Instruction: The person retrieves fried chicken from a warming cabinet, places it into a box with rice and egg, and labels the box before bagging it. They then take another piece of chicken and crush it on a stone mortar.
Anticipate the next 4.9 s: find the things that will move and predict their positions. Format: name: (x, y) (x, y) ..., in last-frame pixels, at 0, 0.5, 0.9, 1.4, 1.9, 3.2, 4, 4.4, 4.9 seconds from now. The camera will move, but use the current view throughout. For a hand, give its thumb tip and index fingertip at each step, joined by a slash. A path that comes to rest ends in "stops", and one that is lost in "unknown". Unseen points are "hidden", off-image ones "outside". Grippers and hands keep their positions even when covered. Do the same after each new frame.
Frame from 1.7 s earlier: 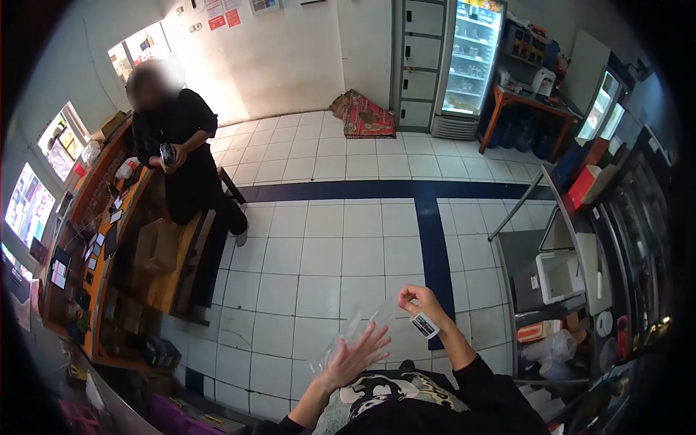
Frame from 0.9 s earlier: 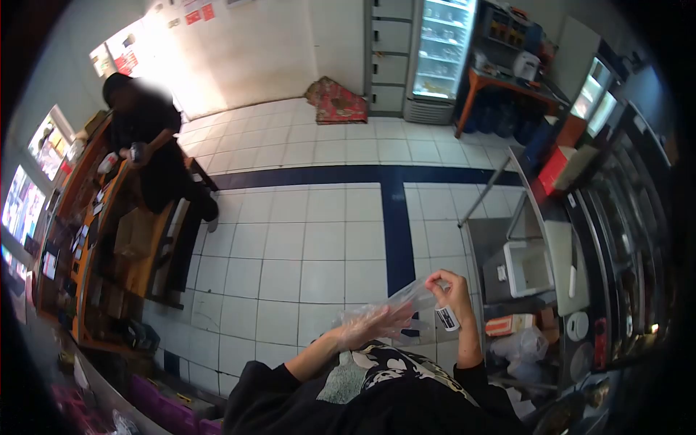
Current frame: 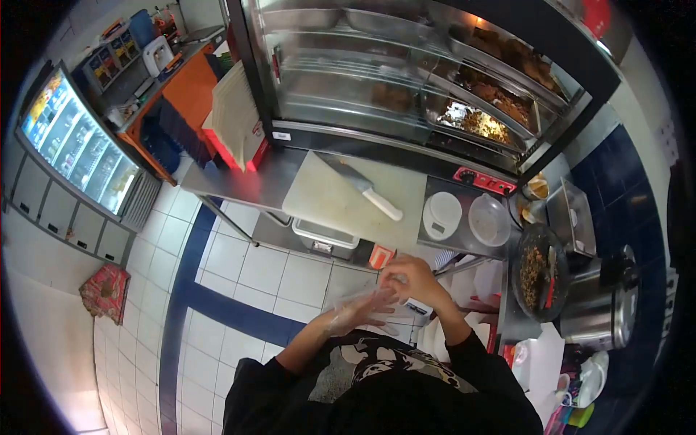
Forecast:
clear plastic glove: (359, 304) (346, 219) (328, 194) hidden hidden hidden hidden hidden hidden
printed order slip: (416, 309) (383, 220) (397, 198) (397, 218) (486, 140) (404, 422) outside outside hidden
white-handled knife: (362, 187) (362, 187) (361, 184) (354, 175) (368, 148) hidden hidden hidden hidden
left hand: (373, 290)/(394, 295) (312, 233)/(324, 214) (321, 215)/(307, 201) (334, 190)/(351, 198) (343, 115)/(316, 98) (537, 136)/(538, 106) outside/(512, 433) outside unknown
right hand: (389, 289)/(385, 283) (361, 197)/(360, 195) (369, 187)/(369, 170) (376, 205)/(382, 196) (489, 105)/(484, 112) (429, 414)/(428, 410) outside outside unknown

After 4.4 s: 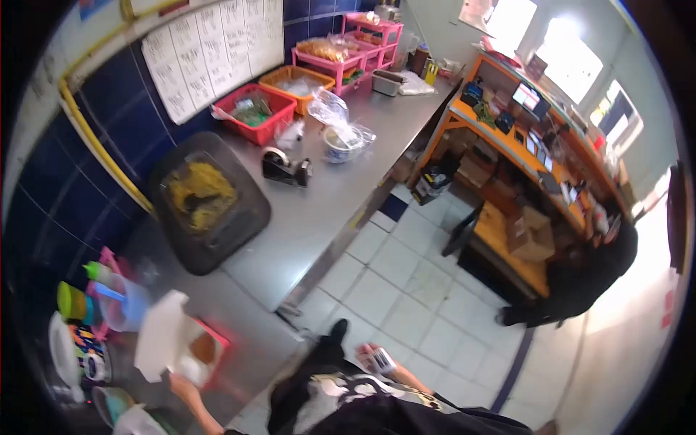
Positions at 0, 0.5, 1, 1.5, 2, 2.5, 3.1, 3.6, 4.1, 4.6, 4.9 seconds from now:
printed order slip: (378, 360) (414, 183) (404, 74) (399, 119) (334, 193) (245, 302) (254, 284) (238, 282) (230, 286) (227, 269) (223, 270)
red and white meal box: (194, 351) (305, 205) (305, 204) (305, 204) (305, 204) (276, 251) (283, 250) (280, 239) stops
brown sauce packet: hidden hidden hidden (372, 28) (367, 50) (285, 234) (249, 242) stops
green sauce packet: hidden hidden hidden hidden hidden hidden (252, 106) (252, 109) (274, 233) (273, 223) (273, 223)
black mesh food cover: (209, 200) (209, 200) (209, 200) (209, 200) (209, 200) (209, 200) (209, 200) (209, 200) (209, 200) (193, 202) (195, 202)
left hand: (173, 371)/(173, 370) (313, 178)/(312, 187) (404, 77)/(398, 82) (395, 115)/(386, 116) (345, 228)/(333, 241) (258, 270)/(243, 294) (260, 268)/(252, 278) (257, 258)/(237, 271) (239, 279)/(234, 272) (213, 265)/(217, 263) (209, 267)/(214, 265)
right hand: (363, 342)/(354, 345) (418, 182)/(420, 169) (420, 77)/(417, 69) (377, 29)/(375, 27) (384, 37)/(374, 38) (300, 223)/(285, 214) (251, 102)/(254, 98) (254, 104)/(252, 100) (274, 227)/(267, 227) (237, 167)/(252, 188) (249, 171)/(255, 192)

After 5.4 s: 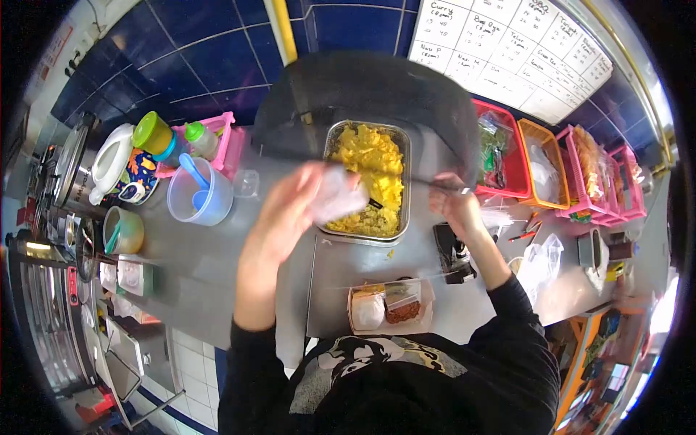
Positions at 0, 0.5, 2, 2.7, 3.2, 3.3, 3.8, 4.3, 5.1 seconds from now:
printed order slip: (338, 196) (389, 50) (294, 218) (209, 124) (284, 244) (274, 245) (357, 273) (355, 316) (396, 349)
black mesh food cover: (368, 117) (398, 52) (389, 105) (389, 105) (389, 105) (389, 105) (389, 105) (393, 84) (375, 183)
black serving scoop: (372, 201) (352, 174) (390, 211) (473, 285) (423, 317) (426, 316) (411, 210) (347, 148) (347, 148)
left hand: (316, 177)/(339, 174) (372, 40)/(381, 23) (331, 224)/(306, 205) (207, 128)/(189, 118) (276, 233)/(266, 214) (268, 236)/(262, 218) (367, 289)/(368, 281) (370, 330)/(370, 321) (395, 359)/(415, 357)
right hand: (444, 184)/(437, 180) (364, 191)/(366, 181) (388, 211)/(385, 209) (481, 310)/(477, 302) (433, 343)/(430, 331) (433, 341)/(431, 330) (429, 248)/(432, 232) (426, 46)/(411, 1) (486, 276)/(494, 271)

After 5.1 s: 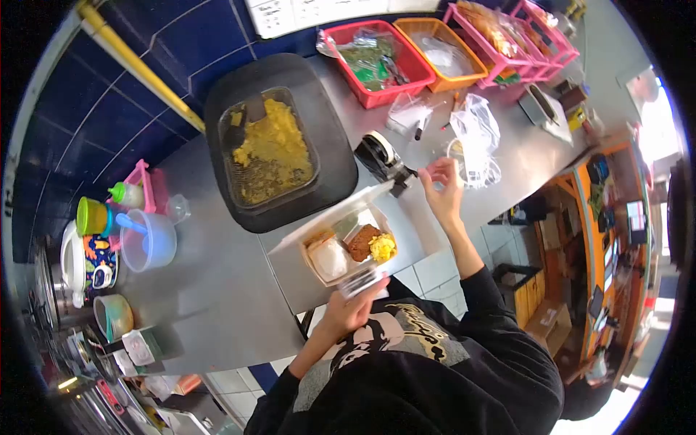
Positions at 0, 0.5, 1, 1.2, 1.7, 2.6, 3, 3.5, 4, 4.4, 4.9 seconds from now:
printed order slip: (362, 283) (413, 255) (424, 216) (421, 210) (425, 208) (424, 207) (423, 207) (425, 208) (425, 219) (402, 261) (400, 252)
green sauce packet: (351, 225) (351, 225) (351, 225) (351, 225) (351, 225) (351, 225) (351, 225) (351, 225) (351, 225) (345, 222) (413, 74)
paper bowl in plastic bag: (474, 147) (514, 138) (531, 135) stops
thin red pencil: hidden (469, 113) (475, 140) (483, 175) (448, 218) (451, 219) (454, 219) (457, 220) (456, 214) (351, 229) (450, 80)
left hand: (369, 293)/(385, 281) (413, 264)/(418, 244) (427, 224)/(418, 205) (428, 227)/(418, 208) (431, 229)/(414, 200) (430, 232)/(419, 212) (431, 232)/(420, 212) (433, 233)/(419, 211) (435, 244)/(417, 222) (400, 271)/(397, 260) (397, 260)/(392, 248)
right hand: (422, 169)/(428, 159) (475, 150)/(482, 140) (472, 147)/(473, 131) (474, 191)/(468, 178) (433, 216)/(434, 213) (434, 222)/(438, 220) (435, 224)/(439, 222) (440, 221)/(444, 221) (440, 213)/(438, 215) (364, 218)/(359, 214) (435, 88)/(439, 78)

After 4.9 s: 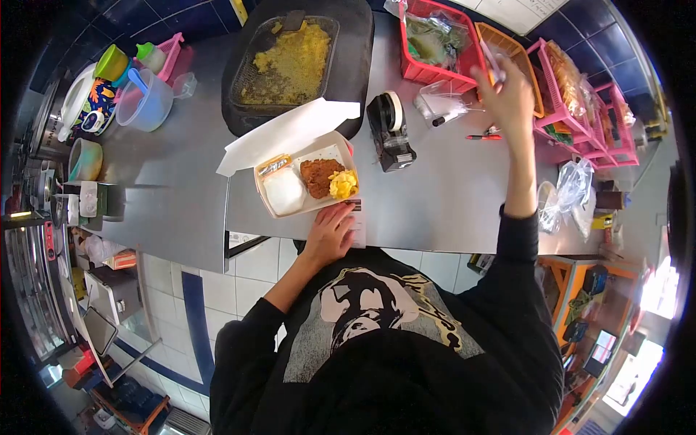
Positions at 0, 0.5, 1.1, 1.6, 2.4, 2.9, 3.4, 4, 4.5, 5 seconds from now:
red and white meal box: (307, 178) (305, 180) (305, 183) (305, 182) (306, 181) (305, 187) (309, 185) (302, 187) (292, 180) (311, 175)
thin red pencil: (490, 62) (357, 166) (344, 117) (378, 166) (370, 186) stops
left hand: (351, 232)/(352, 216) (345, 227)/(341, 206) (339, 225)/(335, 208) (320, 228)/(313, 210) (241, 160)/(242, 157) (259, 198)/(260, 174) (268, 203)/(267, 180) (298, 233)/(300, 168) (295, 203)/(301, 165) (301, 218)/(308, 172)
right hand: (474, 71)/(484, 65) (351, 172)/(357, 174) (344, 138)/(345, 144) (367, 177)/(375, 168) (334, 126)/(331, 124) (348, 175)/(336, 157) (349, 185)/(340, 164) (335, 199)/(299, 172) (323, 188)/(293, 161) (343, 295)/(340, 298)

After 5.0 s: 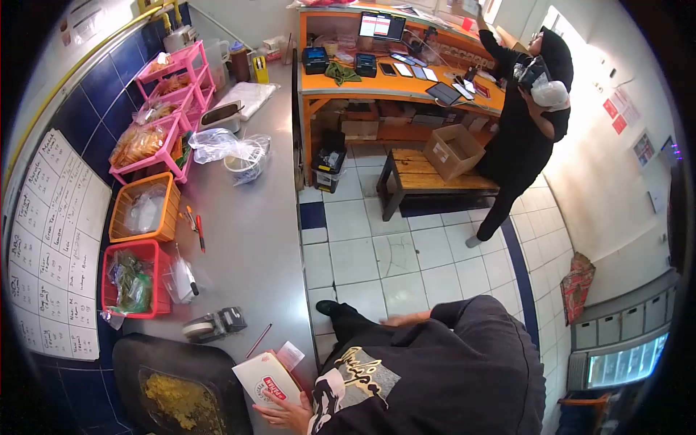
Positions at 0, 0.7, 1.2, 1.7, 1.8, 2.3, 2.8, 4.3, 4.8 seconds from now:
printed order slip: (289, 355) (289, 355) (289, 355) (294, 359) (295, 360) (301, 365) (266, 387) (283, 393) (266, 228)
red and white meal box: (269, 384) (272, 384) (272, 383) (270, 382) (270, 382) (267, 387) (267, 386) (281, 387) (266, 238)
left hand: (304, 388)/(264, 391) (297, 390)/(268, 390) (294, 384)/(268, 390) (294, 385)/(267, 387) (293, 385)/(269, 384) (279, 398)/(258, 398) (282, 390)/(260, 391) (307, 395)/(267, 396) (294, 233)/(256, 226)
right hand: (381, 317)/(385, 317) (213, 308)/(222, 303) (237, 316)/(241, 317) (282, 376)/(263, 371) (286, 374)/(262, 373) (301, 357)/(268, 346) (245, 358)/(233, 359) (292, 282)/(284, 273) (299, 111)/(296, 113)

